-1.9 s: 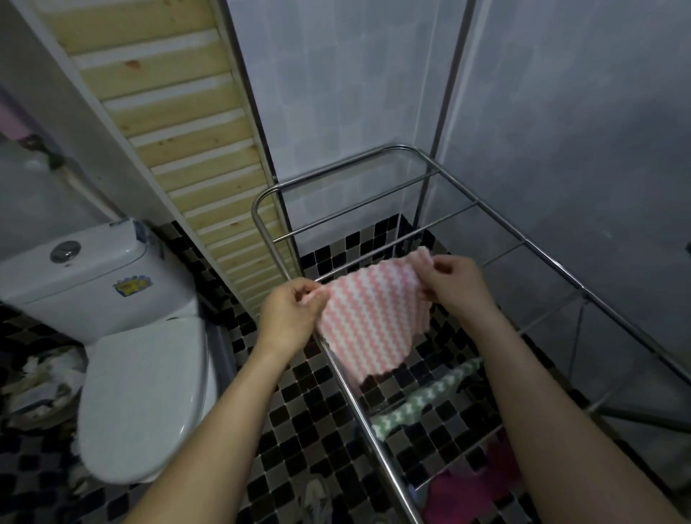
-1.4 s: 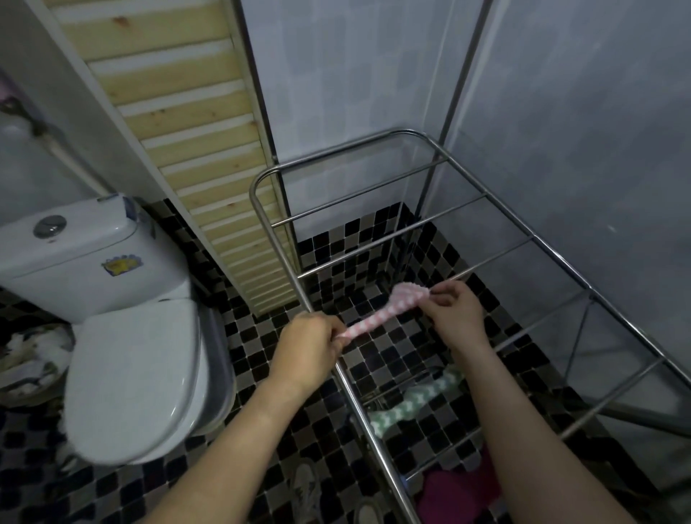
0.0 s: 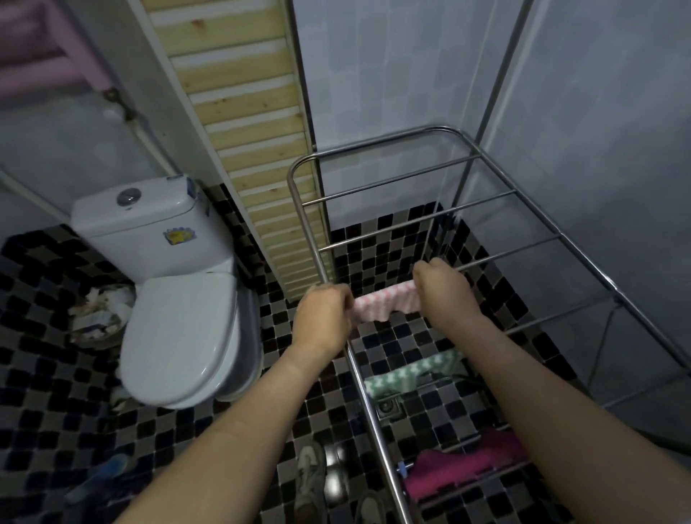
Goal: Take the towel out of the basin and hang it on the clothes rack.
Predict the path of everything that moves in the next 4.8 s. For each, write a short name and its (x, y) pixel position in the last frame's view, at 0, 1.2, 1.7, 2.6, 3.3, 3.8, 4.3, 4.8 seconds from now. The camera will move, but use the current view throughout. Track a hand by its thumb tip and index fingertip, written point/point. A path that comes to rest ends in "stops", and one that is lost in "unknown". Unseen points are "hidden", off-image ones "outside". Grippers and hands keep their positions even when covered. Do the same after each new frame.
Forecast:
left hand: (351, 306)/(354, 302) outside outside outside outside outside unknown
right hand: (429, 291)/(422, 287) outside outside outside outside outside unknown

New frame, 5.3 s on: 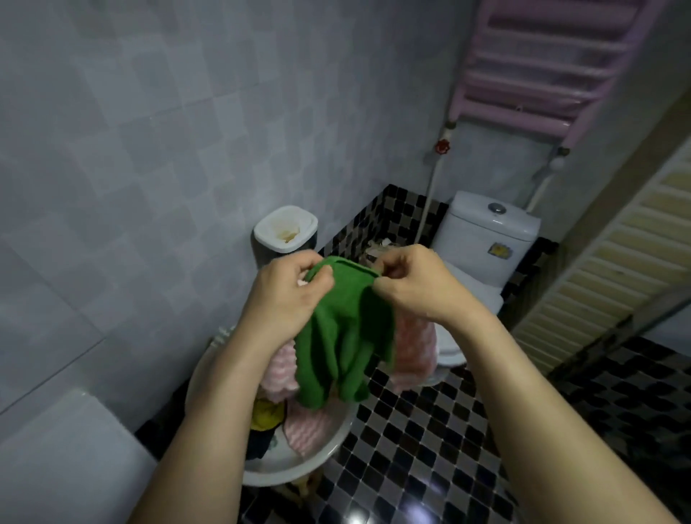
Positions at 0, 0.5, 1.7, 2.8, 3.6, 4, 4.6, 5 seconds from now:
solid green towel: (343, 327) (413, 353) outside outside outside outside outside outside
pink and white zigzag towel: (281, 371) (372, 375) outside outside outside outside outside outside
pink and white zigzag towel: (412, 349) (503, 445) outside outside outside outside outside outside
left hand: (331, 267)/(332, 278) (447, 258)/(439, 287) outside outside outside outside outside outside
right hand: (374, 281)/(376, 291) (475, 358)/(464, 366) outside outside outside outside outside outside

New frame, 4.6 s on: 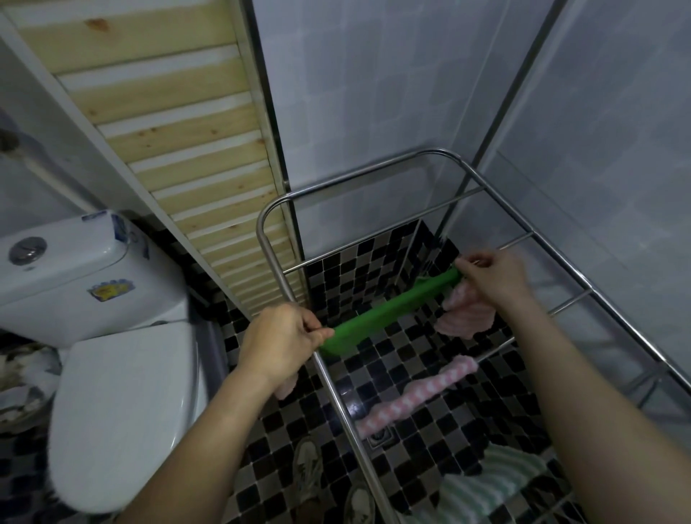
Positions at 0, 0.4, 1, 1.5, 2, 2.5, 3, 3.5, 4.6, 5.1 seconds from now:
solid green towel: (389, 312) (392, 310) (366, 329) stops
pink and white zigzag towel: (286, 387) (287, 381) (290, 362) (293, 309) (340, 252) (340, 255) (318, 239) (337, 245) (319, 257) (319, 257)
pink and white zigzag towel: (466, 311) (465, 311) (403, 372) (428, 338) (457, 278) (426, 274) (407, 271) (408, 283) (434, 279) (466, 232)
left hand: (335, 326)/(325, 330) (334, 335)/(322, 338) (319, 292)/(320, 264) (303, 200)/(301, 187) (277, 201)/(286, 182) (287, 241)/(281, 241) (272, 223)/(270, 213) (295, 260)/(297, 256) (434, 244)/(435, 233) (456, 203)/(457, 174)
right hand: (455, 259)/(457, 261) (459, 258)/(458, 259) (381, 298)/(358, 261) (361, 296)/(359, 291) (444, 193)/(438, 204) (410, 203)/(406, 208) (382, 209)/(379, 184) (380, 231)/(385, 238) (476, 239)/(467, 230) (471, 187)/(467, 188)

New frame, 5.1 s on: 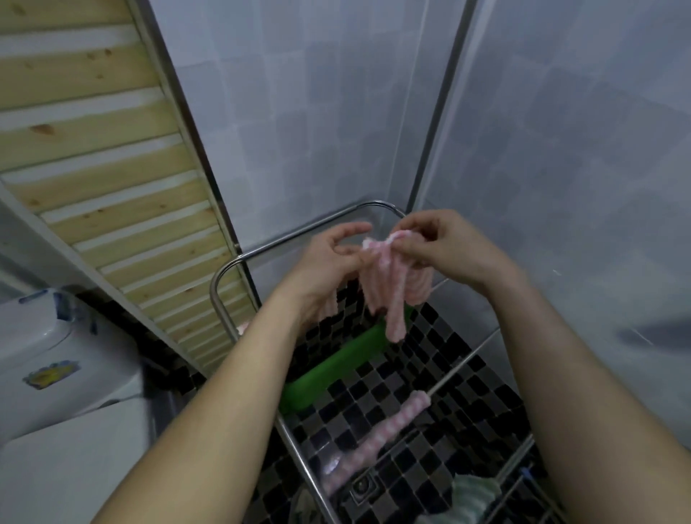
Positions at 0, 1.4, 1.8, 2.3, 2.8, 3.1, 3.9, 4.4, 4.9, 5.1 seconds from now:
solid green towel: (340, 365) (340, 365) (340, 365) (340, 365) (340, 365) (340, 365) (344, 361) (348, 348) stops
pink and white zigzag towel: (394, 279) (372, 248) (381, 270) (378, 268) (373, 268) (385, 259) stops
left hand: (381, 256)/(380, 231) (337, 245)/(343, 233) (354, 260)/(351, 263) (352, 254)/(349, 261) (351, 268)/(349, 263) (344, 328)/(338, 327) (285, 388)/(282, 369) outside unknown
right hand: (391, 242)/(388, 243) (411, 222)/(414, 204) (402, 241)/(402, 249) (405, 235)/(403, 230) (396, 244)/(393, 239) (373, 311)/(366, 305) (362, 343)/(348, 326) (164, 485)/(160, 475) unknown

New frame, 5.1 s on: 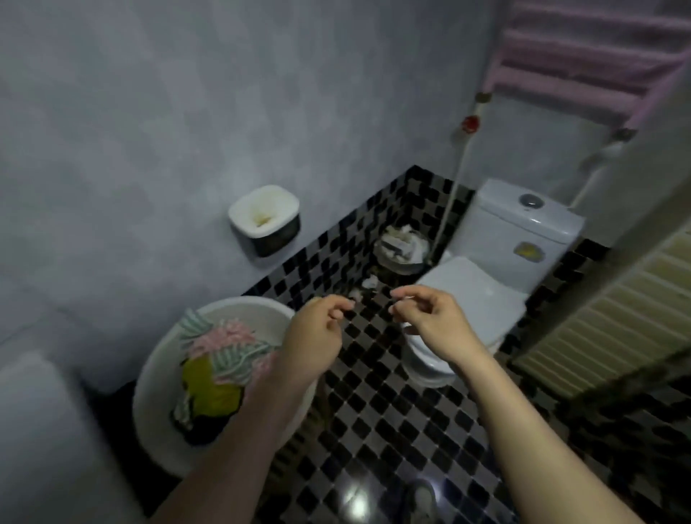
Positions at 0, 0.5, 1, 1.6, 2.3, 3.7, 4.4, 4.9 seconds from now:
pink and white zigzag towel: (262, 370) (262, 370) (264, 386) (233, 350) (234, 293) outside outside hidden
green and white zigzag towel: (235, 362) (235, 362) (230, 358) (198, 345) (219, 331) outside outside hidden
green and white zigzag towel: (274, 351) (274, 351) (274, 354) (251, 320) (276, 285) outside hidden hidden
left hand: (329, 313)/(349, 304) (236, 369)/(228, 362) (229, 370)/(226, 363) (179, 336)/(180, 337) (221, 276)/(220, 265) outside outside unknown
right hand: (397, 303)/(388, 297) (273, 341)/(272, 329) (267, 364)/(269, 362) (248, 323)/(251, 328) (262, 288)/(257, 289) outside unknown

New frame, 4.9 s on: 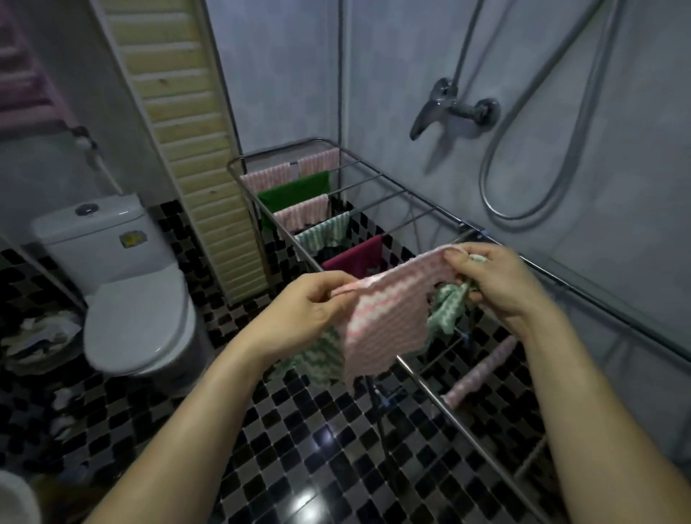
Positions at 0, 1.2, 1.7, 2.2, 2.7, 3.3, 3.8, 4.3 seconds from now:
pink and white zigzag towel: (389, 313) (544, 438) (557, 436) (567, 443) (566, 477) stops
green and white zigzag towel: (313, 360) (486, 471) (502, 515) (517, 497) (534, 446) outside outside outside
green and white zigzag towel: (448, 306) (556, 364) (626, 451) (631, 442) (602, 487) outside outside outside
left hand: (360, 289)/(368, 300) (496, 409)/(483, 408) (537, 463)/(520, 461) (533, 468)/(541, 457) (546, 385)/(580, 383) outside outside outside
right hand: (441, 252)/(435, 257) (541, 362)/(541, 355) (581, 406)/(585, 408) (586, 393)/(594, 398) (559, 436)/(539, 413) (651, 476)/(580, 452) outside outside

